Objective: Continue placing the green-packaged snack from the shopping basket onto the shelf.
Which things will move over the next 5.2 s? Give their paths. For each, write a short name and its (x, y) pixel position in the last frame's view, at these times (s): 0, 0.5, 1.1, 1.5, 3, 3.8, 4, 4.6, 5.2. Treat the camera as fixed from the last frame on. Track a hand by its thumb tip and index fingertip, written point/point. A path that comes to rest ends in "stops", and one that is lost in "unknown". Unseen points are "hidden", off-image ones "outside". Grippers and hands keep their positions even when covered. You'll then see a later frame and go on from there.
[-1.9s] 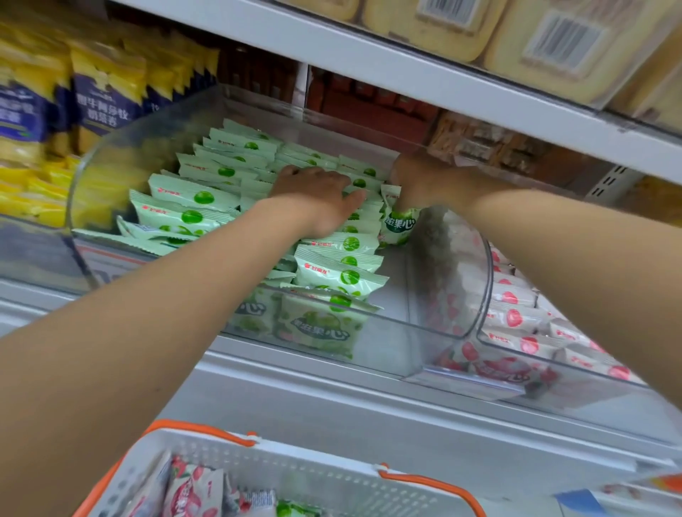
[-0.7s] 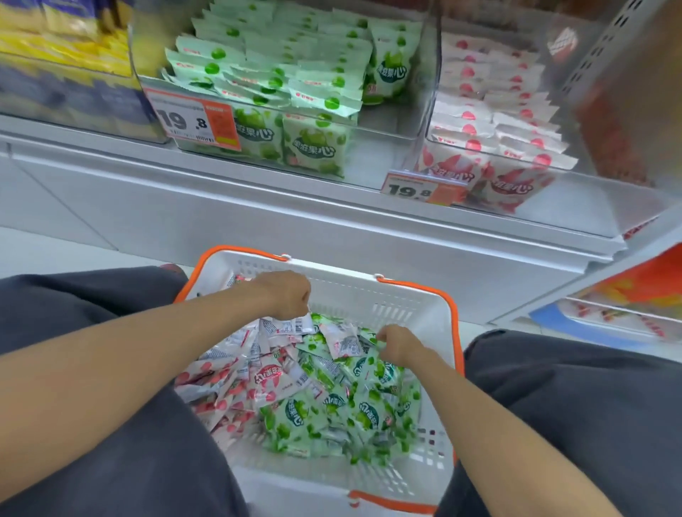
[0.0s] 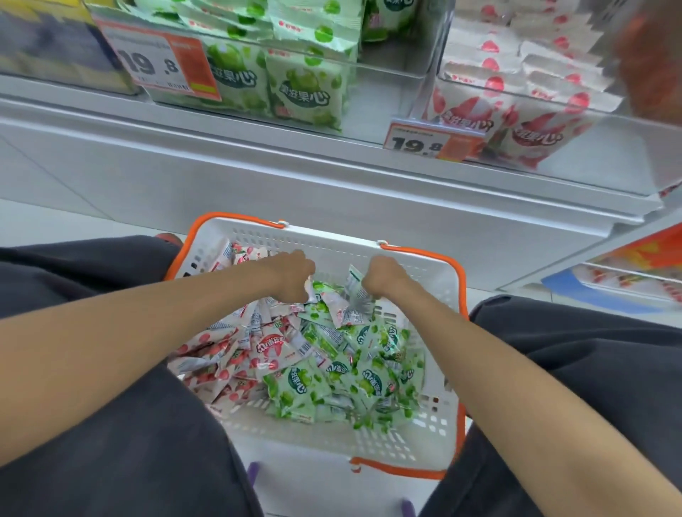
green snack packet: (359, 296) (358, 239) (368, 211) (369, 221) outside (389, 17) (393, 16) (376, 14) (391, 23)
left hand: (308, 297)/(311, 270) (352, 248)/(361, 243) (369, 252)/(375, 227) (364, 268)/(370, 233) outside stops
right hand: (375, 284)/(374, 286) (379, 227)/(368, 211) (398, 202)/(383, 184) (395, 229)/(380, 206) outside (374, 19)/outside (375, 19)/outside (408, 28)/(386, 45) (407, 4)/(383, 12)

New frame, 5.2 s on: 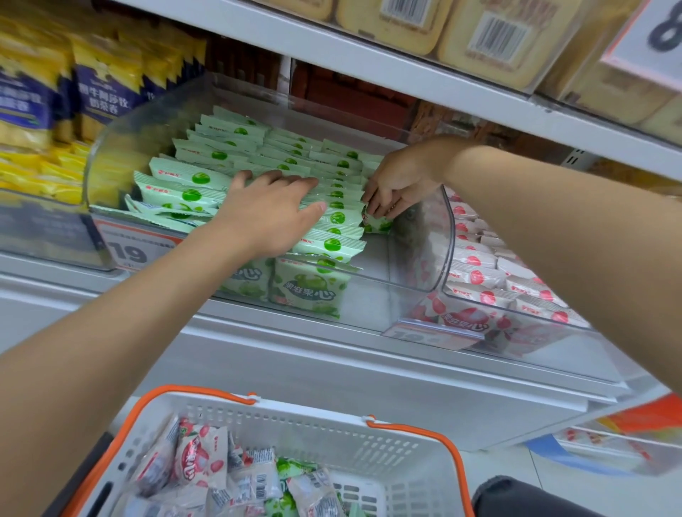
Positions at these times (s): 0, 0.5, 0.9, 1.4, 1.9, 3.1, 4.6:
green snack packet: hidden hidden hidden outside (361, 461) (403, 173) (379, 221)
left hand: (323, 199)/(316, 173) (323, 226)/(327, 236) (268, 484)/(264, 506) outside outside/(306, 451) (337, 189)/(332, 169) (335, 201)/(332, 174)
right hand: (392, 207)/(368, 205) (380, 228)/(367, 230) (368, 491)/(357, 487) outside/(353, 491) (377, 460)/(384, 457) (417, 194)/(426, 178) (376, 211)/(396, 192)

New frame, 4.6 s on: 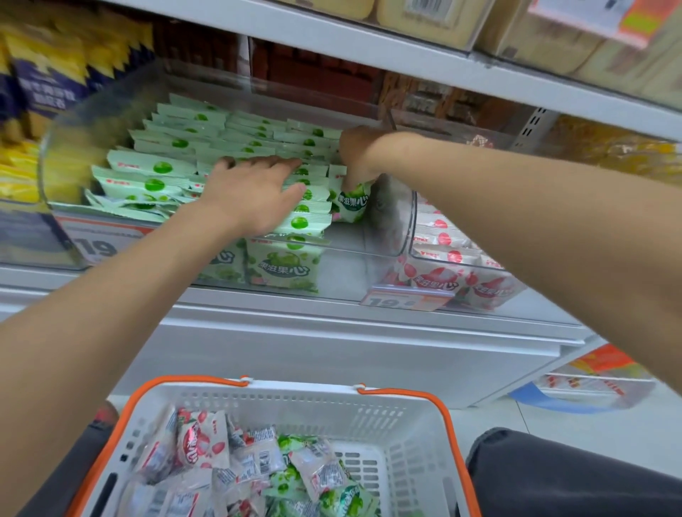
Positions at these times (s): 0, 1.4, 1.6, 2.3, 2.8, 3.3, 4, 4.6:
green snack packet: (352, 197) (346, 196) (337, 189) (343, 190) (352, 194) stops
green snack packet: hidden hidden hidden hidden hidden (342, 508) (351, 481) (341, 383)
left hand: (302, 179)/(297, 153) (338, 163)/(333, 157) (337, 159)/(335, 152) (332, 154)/(327, 150) (304, 276)/(310, 273) (280, 455)/(283, 465) (291, 457)/(290, 461) (314, 345)/(316, 386)
right hand: (346, 187)/(362, 166) (358, 196)/(348, 197) (363, 215)/(334, 218) (353, 201)/(348, 209) (353, 243)/(338, 243) (358, 515)/(364, 514) (371, 481)/(379, 485) (341, 391)/(335, 383)

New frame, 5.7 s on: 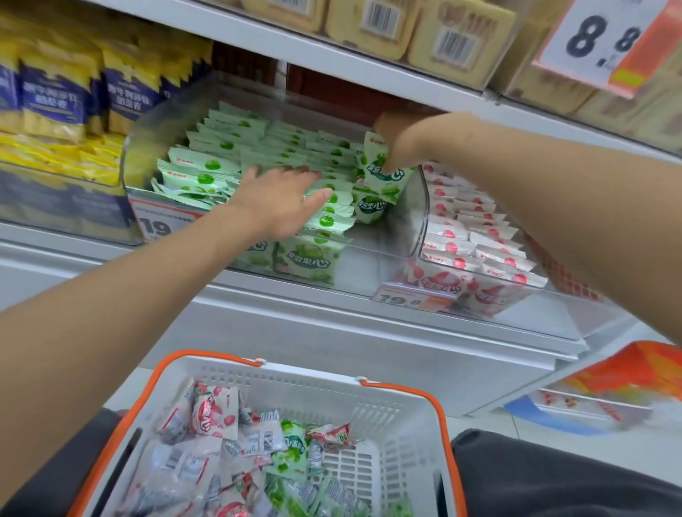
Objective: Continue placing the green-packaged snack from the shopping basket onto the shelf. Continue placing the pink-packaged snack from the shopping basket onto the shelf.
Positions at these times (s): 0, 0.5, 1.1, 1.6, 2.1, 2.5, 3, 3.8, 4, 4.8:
green snack packet: (383, 171) (372, 205) stops
pink snack packet: (330, 435) (330, 435) (330, 435) (330, 435) (330, 435) (332, 440) (325, 440) (463, 382) (492, 395) (546, 270)
left hand: (329, 189)/(319, 171) (329, 189)/(318, 172) (324, 183)/(317, 181) (299, 404)/(297, 411) (276, 451)/(273, 458) (287, 442)/(284, 447) (285, 449)/(272, 433) (433, 324)/(421, 352) (459, 314)/(453, 339) (473, 233)/(478, 264)
right hand: (381, 172)/(383, 138) (371, 198)/(374, 178) (382, 179)/(373, 177) (352, 407)/(343, 401) (352, 443)/(349, 427) (356, 456)/(339, 424) (337, 426)/(334, 427) (456, 321)/(469, 380) (484, 315)/(486, 369) (567, 280)/(512, 287)

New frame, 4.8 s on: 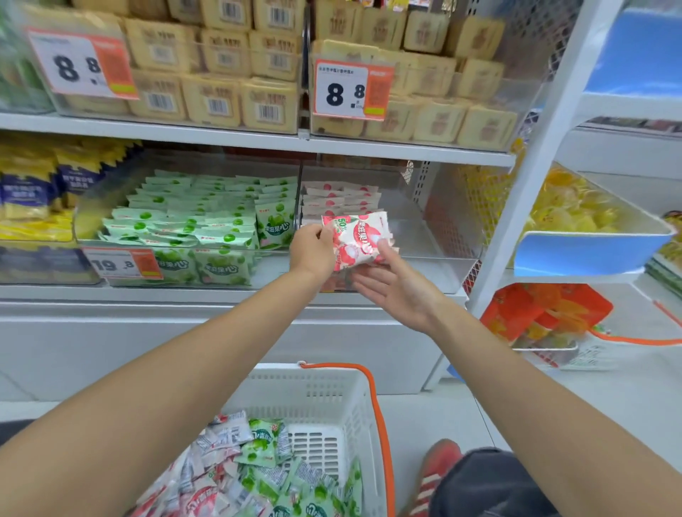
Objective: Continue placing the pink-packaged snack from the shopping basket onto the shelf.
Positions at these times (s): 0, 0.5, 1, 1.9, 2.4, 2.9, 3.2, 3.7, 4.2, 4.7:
pink snack packet: (358, 239) (414, 210) (390, 207) (393, 202) stops
green snack packet: (317, 505) (317, 505) (317, 505) (317, 505) (317, 505) (302, 480) (268, 364) (257, 264) (267, 202) (272, 200)
left hand: (326, 226)/(322, 245) (367, 199)/(363, 189) (368, 202)/(362, 189) (319, 284)/(319, 290) (244, 426)/(241, 434) (240, 444)/(236, 439) (266, 401)/(261, 382) (245, 292)/(242, 285) (233, 225)/(230, 209) (232, 227)/(226, 215)
right hand: (378, 243)/(360, 258) (416, 213)/(419, 214) (394, 214)/(398, 215) (345, 284)/(339, 281) (328, 496)/(319, 486) (309, 490)/(312, 473) (268, 371)/(268, 364) (261, 276)/(274, 268) (274, 202)/(276, 191) (275, 205)/(275, 181)

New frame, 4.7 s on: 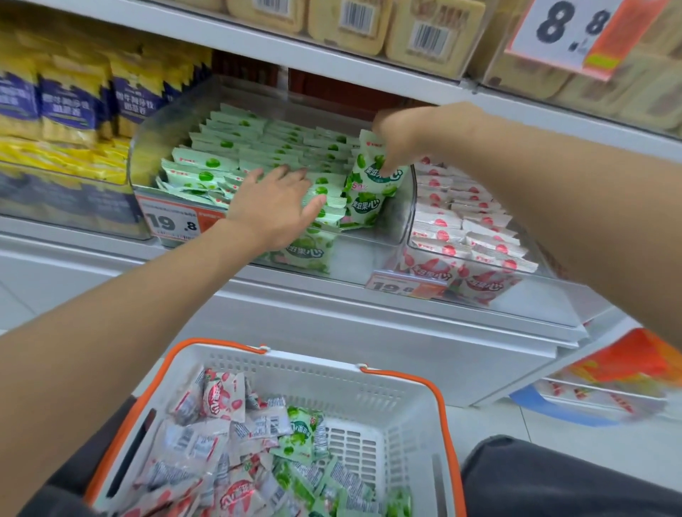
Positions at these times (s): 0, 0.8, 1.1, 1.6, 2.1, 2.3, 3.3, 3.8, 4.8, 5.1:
green snack packet: (376, 167) (365, 209) (366, 214) (366, 214) (366, 214) (366, 214) (366, 214) (366, 214) hidden hidden
green snack packet: (297, 433) (297, 433) (297, 433) (297, 433) (297, 433) (297, 433) (320, 430) (363, 322) (362, 217) (363, 224)
left hand: (322, 196)/(310, 177) (323, 196)/(310, 175) (319, 194)/(315, 175) (286, 393)/(287, 400) (263, 444)/(264, 447) (261, 440)/(259, 440) (300, 442)/(299, 371) (354, 345)/(345, 344) (319, 235)/(298, 190) (323, 235)/(298, 190)
right hand: (381, 176)/(381, 142) (371, 189)/(378, 183) (377, 182)/(368, 178) (351, 422)/(344, 413) (308, 464)/(310, 466) (307, 452)/(307, 453) (326, 424)/(326, 420) (379, 344)/(378, 330) (382, 208)/(377, 204) (376, 197)/(372, 200)

